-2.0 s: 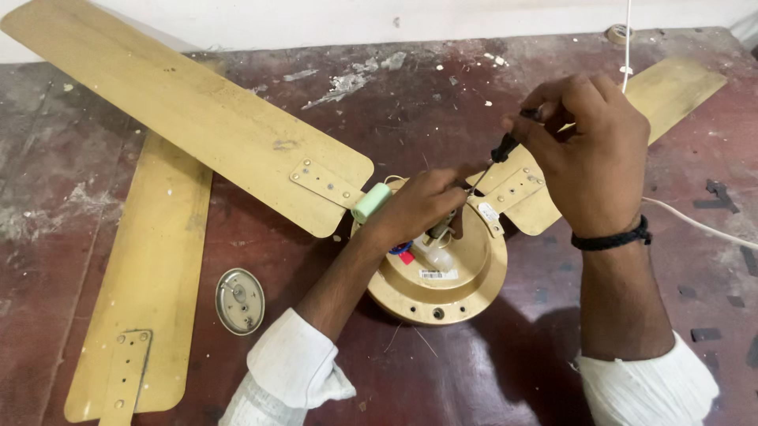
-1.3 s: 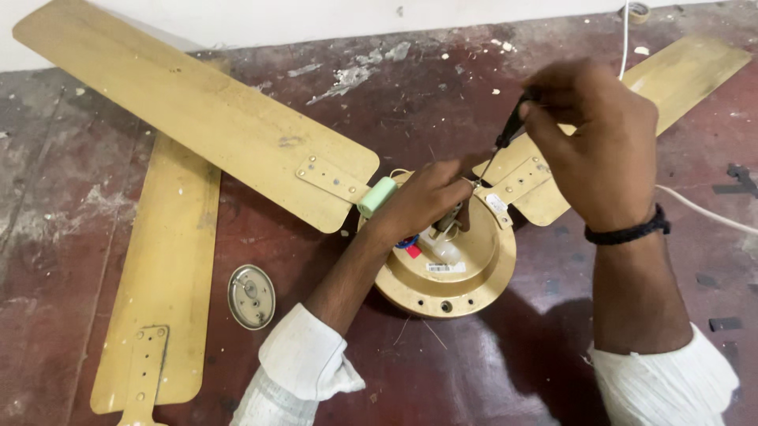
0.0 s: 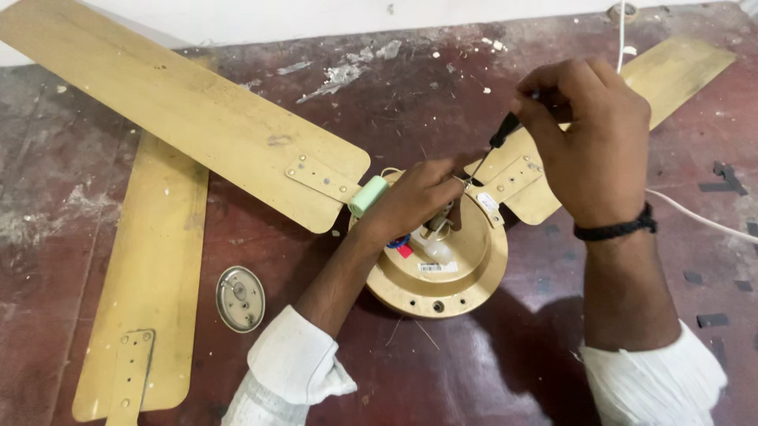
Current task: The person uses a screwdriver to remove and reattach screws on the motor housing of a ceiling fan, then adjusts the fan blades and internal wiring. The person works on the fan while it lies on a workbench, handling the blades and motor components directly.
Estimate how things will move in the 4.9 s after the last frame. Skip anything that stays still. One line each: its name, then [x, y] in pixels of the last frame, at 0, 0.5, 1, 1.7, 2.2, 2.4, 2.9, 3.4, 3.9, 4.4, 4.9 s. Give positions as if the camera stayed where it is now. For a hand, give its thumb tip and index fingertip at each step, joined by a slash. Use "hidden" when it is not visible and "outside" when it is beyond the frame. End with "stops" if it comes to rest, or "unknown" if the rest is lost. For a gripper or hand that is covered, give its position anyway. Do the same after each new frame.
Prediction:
black-handled screwdriver: [502, 134] [503, 131] [500, 128] [496, 132] [588, 206] [618, 230] [554, 242] [474, 257] [478, 285] [465, 337] [504, 324]
left hand: [457, 183]/[485, 151] [461, 180]/[485, 148] [459, 175]/[485, 143] [460, 177]/[486, 144] [458, 178]/[476, 132] [457, 169]/[463, 135] [367, 113]/[391, 97] [255, 188]/[268, 182] [220, 291]/[229, 266] [215, 285]/[225, 271] [313, 271]/[324, 255]
right hand: [521, 98]/[534, 86] [517, 89]/[536, 79] [516, 87]/[541, 51] [517, 95]/[530, 62] [540, 104]/[527, 105] [471, 160]/[494, 165] [474, 168]/[478, 158] [328, 257]/[330, 247] [351, 274]/[352, 253] [433, 324]/[442, 312] [474, 302]/[473, 289]

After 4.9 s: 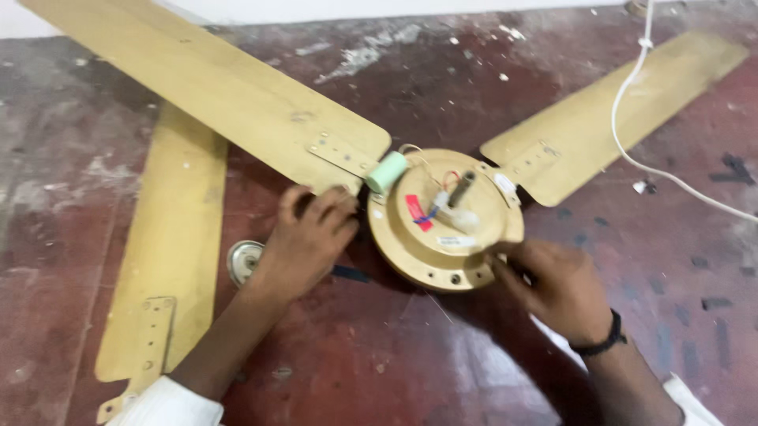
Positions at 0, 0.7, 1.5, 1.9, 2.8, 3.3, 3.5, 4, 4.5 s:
black-handled screwdriver: [527, 282] [622, 265] [589, 244] [565, 237] [587, 235] [585, 260] [580, 268] [545, 271] [540, 258]
yellow fan blade: [610, 116] [610, 116] [610, 116] [602, 107] [606, 99] [554, 87] [532, 98] [334, 157] outside
left hand: [341, 236]/[352, 221] [369, 254]/[372, 241] [370, 255]/[370, 243] [366, 253]/[367, 247] [349, 212]/[352, 208] [473, 123]/[459, 120] [492, 110]/[484, 115] [257, 208]/[282, 178] outside
right hand: [498, 262]/[497, 249] [595, 199]/[583, 191] [591, 177]/[564, 186] [583, 165]/[568, 177] [603, 169]/[600, 168] [593, 188]/[574, 169] [581, 203]/[560, 179] [528, 259]/[506, 242] [509, 250]/[505, 244]

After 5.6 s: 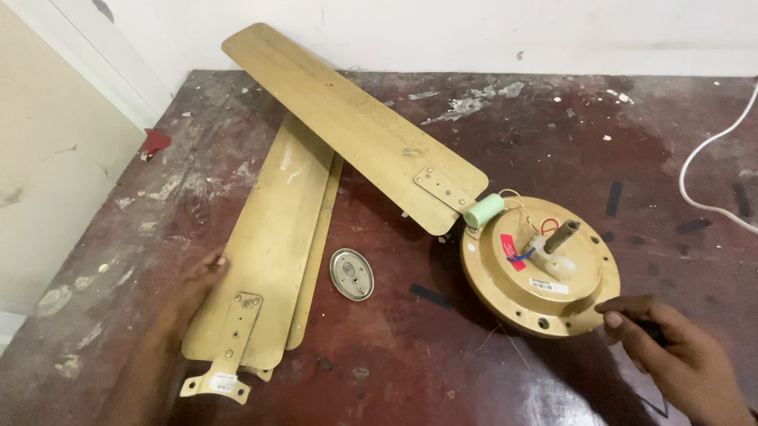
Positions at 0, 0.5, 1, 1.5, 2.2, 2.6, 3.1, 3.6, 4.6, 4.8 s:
black-handled screwdriver: [649, 334] [650, 334] [667, 343] [687, 355] outside outside hidden hidden [653, 292] [649, 276]
yellow fan blade: [270, 243] [287, 235] [311, 207] stops
yellow fan blade: [355, 124] [355, 124] [355, 124] [346, 125] [308, 223] [313, 270] [327, 276] [331, 275] [315, 272] [327, 269]
round fan motor housing: [540, 266] [540, 266] [540, 266] [548, 257] [614, 253] [622, 249] [635, 242] stops
green capacitor: [483, 212] [483, 212] [483, 212] [483, 212] [483, 212] [483, 212] [552, 211] [538, 203] stops
left hand: [235, 265]/[252, 261] [257, 251]/[252, 239] [362, 224]/[378, 181] [394, 185]/[421, 153] [451, 260]/[451, 219] [471, 280]/[479, 244] [486, 285]/[497, 243] [491, 300]/[506, 253] [499, 303]/[522, 273] [511, 303]/[506, 241]
right hand: [611, 321]/[605, 311] [607, 322]/[604, 315] [559, 347]/[565, 298] [570, 327]/[540, 301] [686, 325]/[657, 300] [671, 313]/[662, 292] [551, 214]/[566, 202] [608, 220]/[633, 196] [643, 278]/[671, 255] [656, 257]/[684, 236]

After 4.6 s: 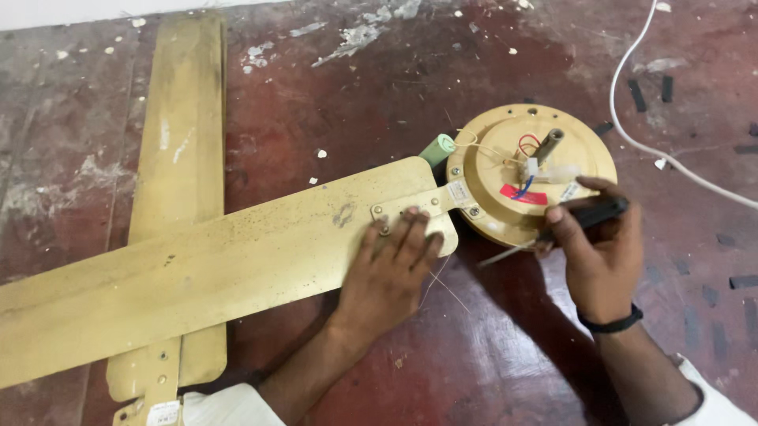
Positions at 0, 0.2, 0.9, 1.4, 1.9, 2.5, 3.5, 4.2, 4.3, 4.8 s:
black-handled screwdriver: [566, 225] [562, 209] [496, 151] [434, 151] [451, 141] [441, 154] [450, 154] [438, 143] [446, 146] [430, 150]
yellow fan blade: [207, 270] [229, 261] stops
left hand: [421, 260]/[439, 225] [431, 260]/[417, 193] [434, 241]/[413, 184] [435, 200]/[435, 190] [447, 198]/[431, 199] [442, 202]/[429, 199] [437, 200]/[431, 199] [439, 199]/[435, 197] [439, 201]/[432, 200] [438, 200]/[430, 202]
right hand: [557, 213]/[582, 182] [568, 189]/[594, 160] [488, 126]/[523, 103] [407, 145]/[444, 126] [426, 143]/[473, 147] [407, 161]/[471, 155] [436, 173]/[475, 160] [414, 139]/[425, 104] [428, 151]/[443, 109] [411, 140]/[407, 115]

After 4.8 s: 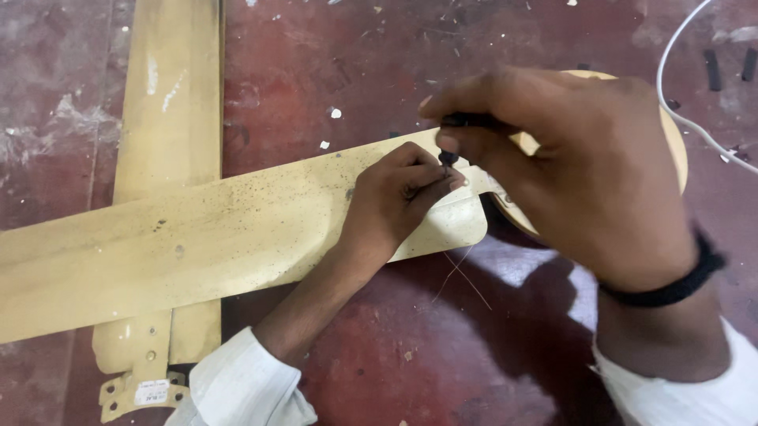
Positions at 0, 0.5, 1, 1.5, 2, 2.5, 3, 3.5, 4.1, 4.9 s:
black-handled screwdriver: [451, 142] [446, 159] [453, 159] [471, 143] [462, 132] [465, 128] [480, 132] [488, 137] [481, 135] [457, 157]
left hand: [454, 186]/[445, 186] [458, 190]/[447, 187] [459, 189]/[443, 189] [456, 186]/[450, 181] [456, 186]/[449, 183] [457, 184]/[447, 180] [453, 187]/[445, 179] [457, 185]/[443, 184] [457, 184]/[442, 184] [438, 189]/[423, 187]
right hand: [427, 126]/[423, 91] [447, 178]/[427, 138] [455, 178]/[440, 132] [464, 131]/[480, 95] [434, 121]/[460, 71] [441, 138]/[476, 104] [450, 146]/[480, 108] [482, 159]/[505, 125] [465, 151]/[486, 104] [470, 171]/[458, 139]

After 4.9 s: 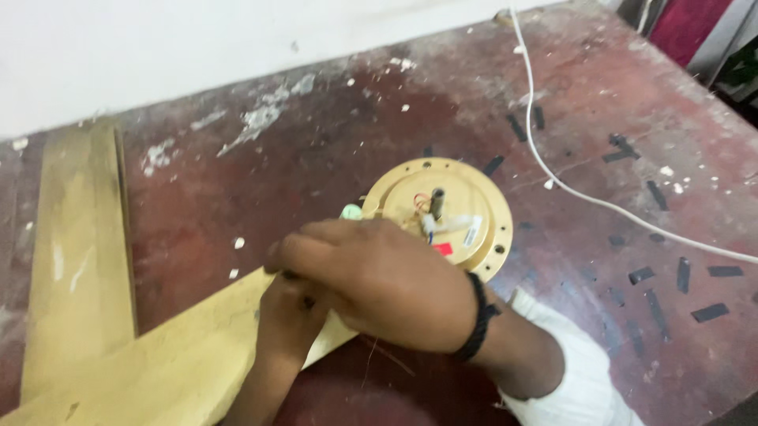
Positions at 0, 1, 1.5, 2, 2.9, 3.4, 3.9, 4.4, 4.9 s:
black-handled screwdriver: [291, 278] [333, 249] [321, 256] [315, 274] [313, 263] [313, 257] [315, 267] [319, 261] [302, 275]
right hand: [306, 285]/[286, 267] [330, 265]/[331, 218] [329, 277]/[320, 237] [309, 273]/[318, 248] [299, 263]/[320, 243] [307, 267]/[316, 238] [309, 275]/[315, 252] [312, 258]/[330, 226] [293, 298]/[306, 252]

